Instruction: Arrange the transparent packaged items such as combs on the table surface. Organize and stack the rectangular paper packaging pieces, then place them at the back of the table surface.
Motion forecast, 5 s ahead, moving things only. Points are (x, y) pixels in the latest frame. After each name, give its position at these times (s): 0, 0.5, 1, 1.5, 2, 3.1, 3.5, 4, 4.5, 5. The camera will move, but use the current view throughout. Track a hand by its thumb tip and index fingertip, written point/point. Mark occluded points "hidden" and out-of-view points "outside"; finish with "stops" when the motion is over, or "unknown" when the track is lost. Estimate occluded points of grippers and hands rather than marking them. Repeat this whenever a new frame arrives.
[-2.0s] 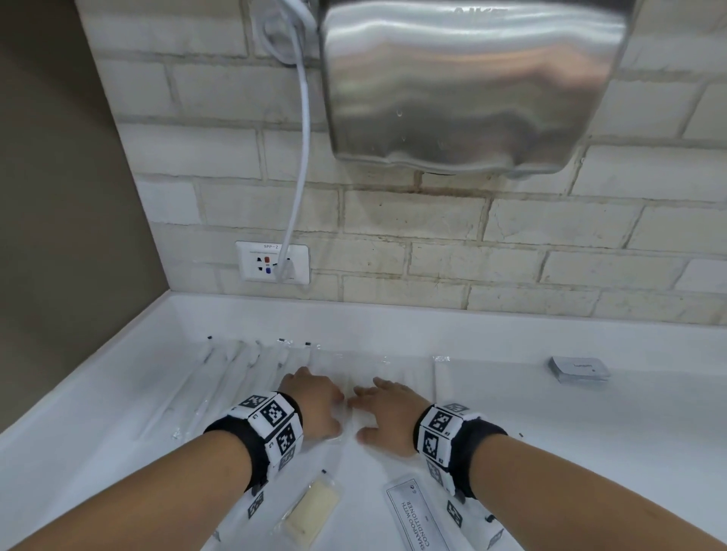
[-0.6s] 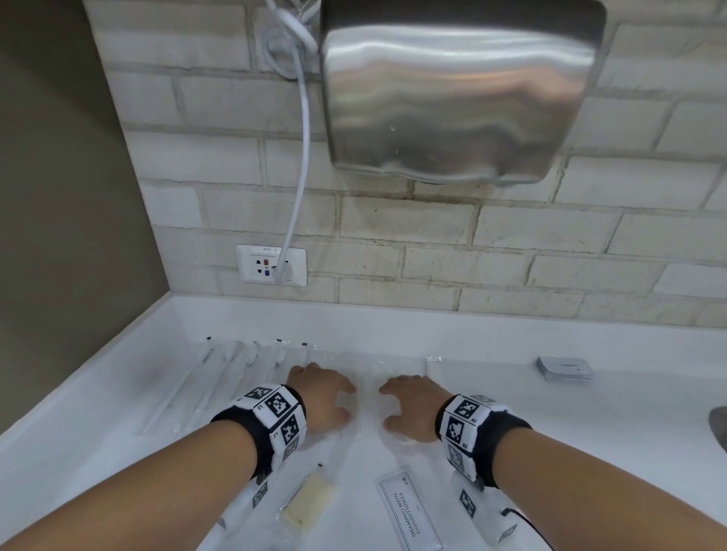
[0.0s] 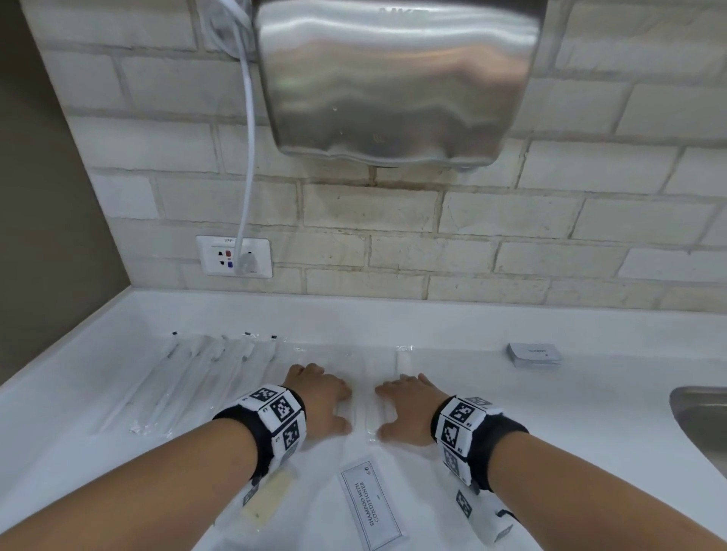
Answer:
comb in clear wrapper: (406, 377) (406, 377) (397, 393) (401, 392) hidden hidden hidden (400, 398) stops
white shampoo sachet: (371, 503) (371, 503) (371, 503) (371, 503) (371, 503) (371, 503) (371, 503) (369, 526) outside outside
white shampoo sachet: hidden hidden hidden hidden outside outside outside outside (249, 542) (215, 543)
left hand: (354, 423)/(352, 386) (357, 413)/(355, 377) (387, 433)/(377, 407) (387, 415)/(385, 387) unknown
right hand: (376, 430)/(375, 383) (391, 410)/(382, 369) (410, 433)/(402, 398) (405, 410)/(417, 407) unknown

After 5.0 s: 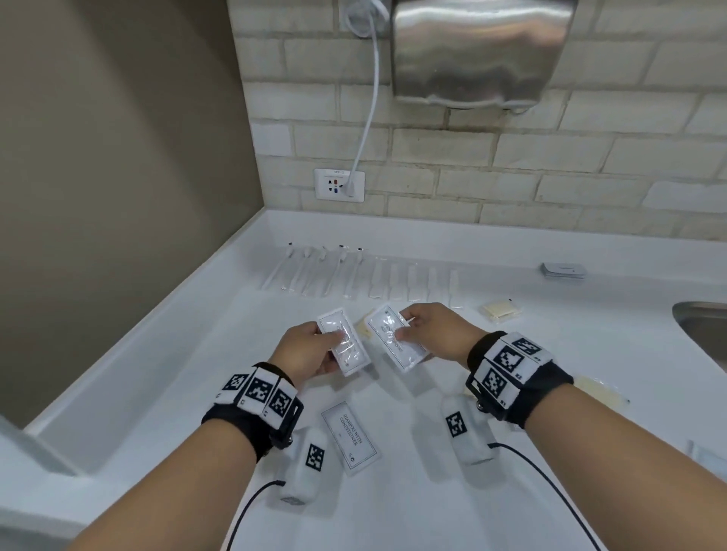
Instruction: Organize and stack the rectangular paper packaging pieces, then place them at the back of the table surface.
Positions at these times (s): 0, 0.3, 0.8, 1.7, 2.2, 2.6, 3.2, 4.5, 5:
white shampoo sachet: (395, 337) (377, 329) (354, 354) (350, 344) (503, 378) (531, 380) (540, 362) (418, 303) (406, 297)
white shampoo sachet: (343, 341) (343, 337) (338, 384) hidden hidden hidden hidden hidden hidden
white shampoo sachet: (351, 436) (351, 436) (351, 436) (371, 409) (661, 397) (718, 445) (644, 358) (451, 290) (432, 282)
white shampoo sachet: (520, 405) (520, 405) (520, 405) (520, 405) (520, 405) (520, 412) (549, 404) hidden hidden
white shampoo sachet: (710, 460) (710, 460) (710, 460) (710, 460) outside outside outside (450, 310) hidden
left hand: (340, 337)/(344, 338) (340, 330)/(350, 317) (344, 334)/(361, 343) (355, 335)/(366, 323) (535, 405)/(511, 382) (550, 414)/(517, 378) (595, 395)/(549, 372) (430, 286)/(440, 292) (408, 283)/(416, 284)
right hand: (396, 333)/(393, 329) (384, 325)/(361, 312) (360, 345)/(355, 317) (389, 423)/(390, 416) (643, 420)/(673, 427) (700, 486)/outside (611, 381)/(636, 367) (423, 290)/(431, 289) (434, 271)/(429, 268)

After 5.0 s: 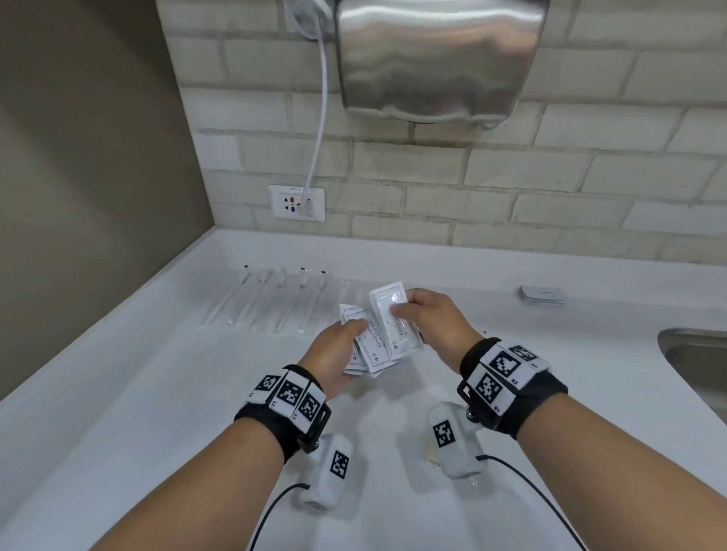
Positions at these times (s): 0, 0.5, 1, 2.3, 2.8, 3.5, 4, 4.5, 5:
white shampoo sachet: (394, 319) (371, 330) (372, 333) (381, 397) (388, 390) (493, 283) (479, 289) stops
left hand: (365, 324)/(376, 323) (351, 295)/(385, 307) (371, 320)/(376, 323) (365, 411)/(364, 392) (374, 392)/(369, 381) (489, 282)/(472, 286) (474, 289)/(462, 288) (480, 290)/(459, 290) (476, 305)/(457, 294)
right hand: (394, 310)/(388, 307) (365, 319)/(375, 308) (367, 350)/(369, 342) (394, 413)/(394, 390) (402, 395)/(401, 381) (508, 287)/(521, 281) (489, 294)/(499, 295) (488, 290)/(499, 291) (491, 304)/(498, 295)

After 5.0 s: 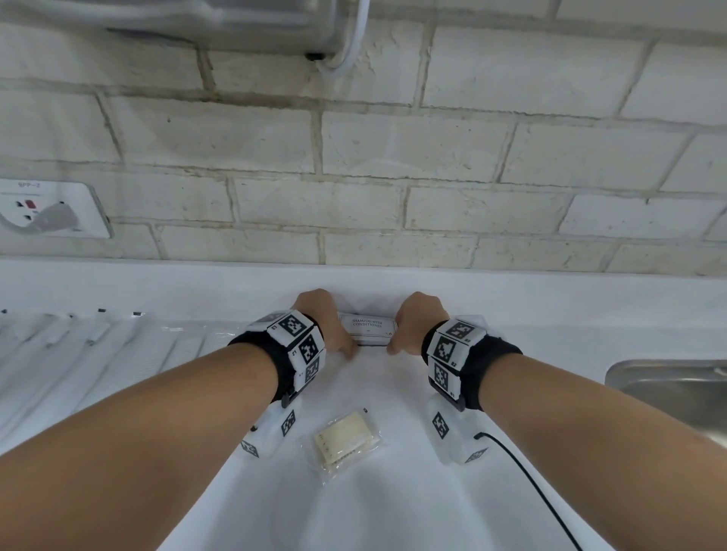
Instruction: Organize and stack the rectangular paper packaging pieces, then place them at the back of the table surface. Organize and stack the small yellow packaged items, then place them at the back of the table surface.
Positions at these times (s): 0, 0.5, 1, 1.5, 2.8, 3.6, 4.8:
yellow soap in clear wrapper: (344, 440) (344, 440) (344, 440) (351, 438) outside outside outside
left hand: (362, 356)/(341, 336) (360, 352)/(338, 333) (354, 350)/(335, 334) (358, 436)/(340, 405) outside outside outside
right hand: (386, 351)/(398, 334) (386, 347)/(405, 337) (387, 345)/(398, 335) (376, 420)/(351, 371) outside outside outside

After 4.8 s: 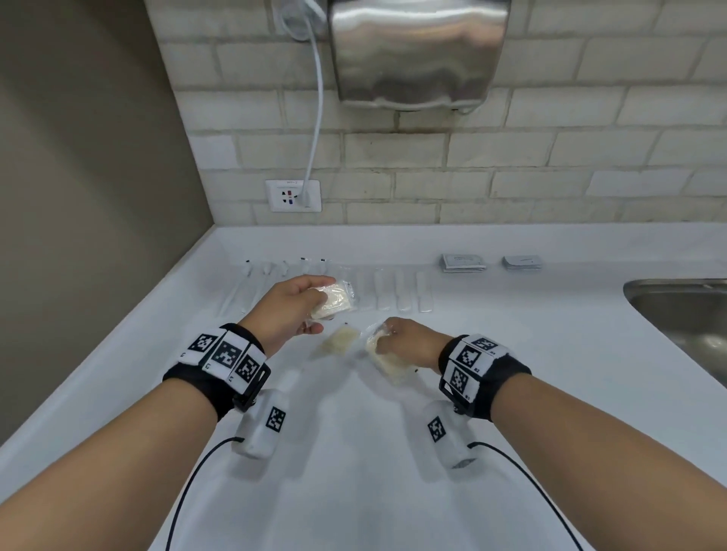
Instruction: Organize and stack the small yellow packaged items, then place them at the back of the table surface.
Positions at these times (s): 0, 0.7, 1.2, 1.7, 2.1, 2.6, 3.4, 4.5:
yellow soap in clear wrapper: (341, 339) (341, 339) (341, 339) (341, 339) (347, 346) (335, 354) (331, 365) (332, 359)
yellow soap in clear wrapper: (392, 365) (352, 338) (327, 325) (297, 313) (298, 335) hidden hidden hidden
yellow soap in clear wrapper: (333, 299) (314, 316) (304, 323) hidden hidden hidden hidden hidden
yellow soap in clear wrapper: (382, 350) (350, 336) (328, 325) (298, 314) (299, 335) hidden hidden hidden
left hand: (321, 297)/(336, 283) (304, 309)/(320, 297) (315, 296)/(329, 302) (287, 315)/(298, 287) (291, 340)/(298, 318) (316, 350)/(323, 332) (322, 367)/(325, 350) (323, 362)/(324, 346)
right hand: (379, 346)/(381, 348) (336, 315)/(333, 323) (313, 302)/(319, 295) (338, 305)/(327, 306) (347, 354)/(339, 338) (339, 361)/(339, 327) (338, 378)/(332, 348) (343, 363)/(339, 346)

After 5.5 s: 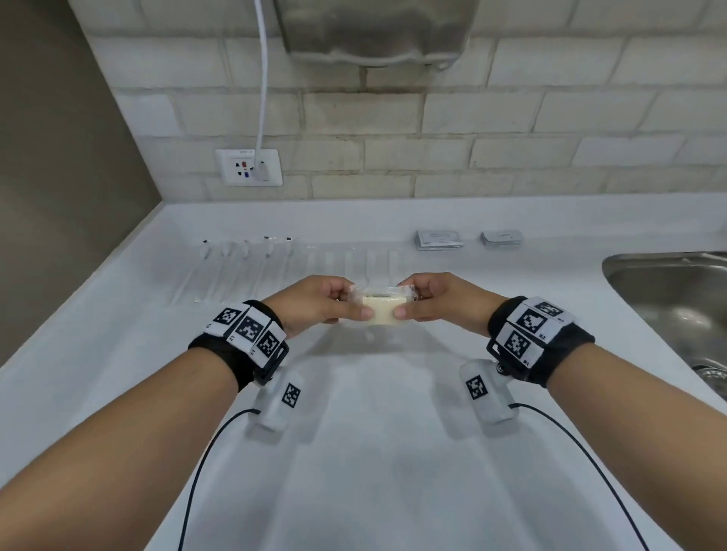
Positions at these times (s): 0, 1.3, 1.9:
yellow soap in clear wrapper: (383, 307) (456, 267) (455, 266)
left hand: (372, 316)/(368, 304) (446, 271)/(441, 269) (445, 266)/(439, 268)
right hand: (394, 315)/(393, 300) (460, 268)/(465, 272) (459, 265)/(466, 271)

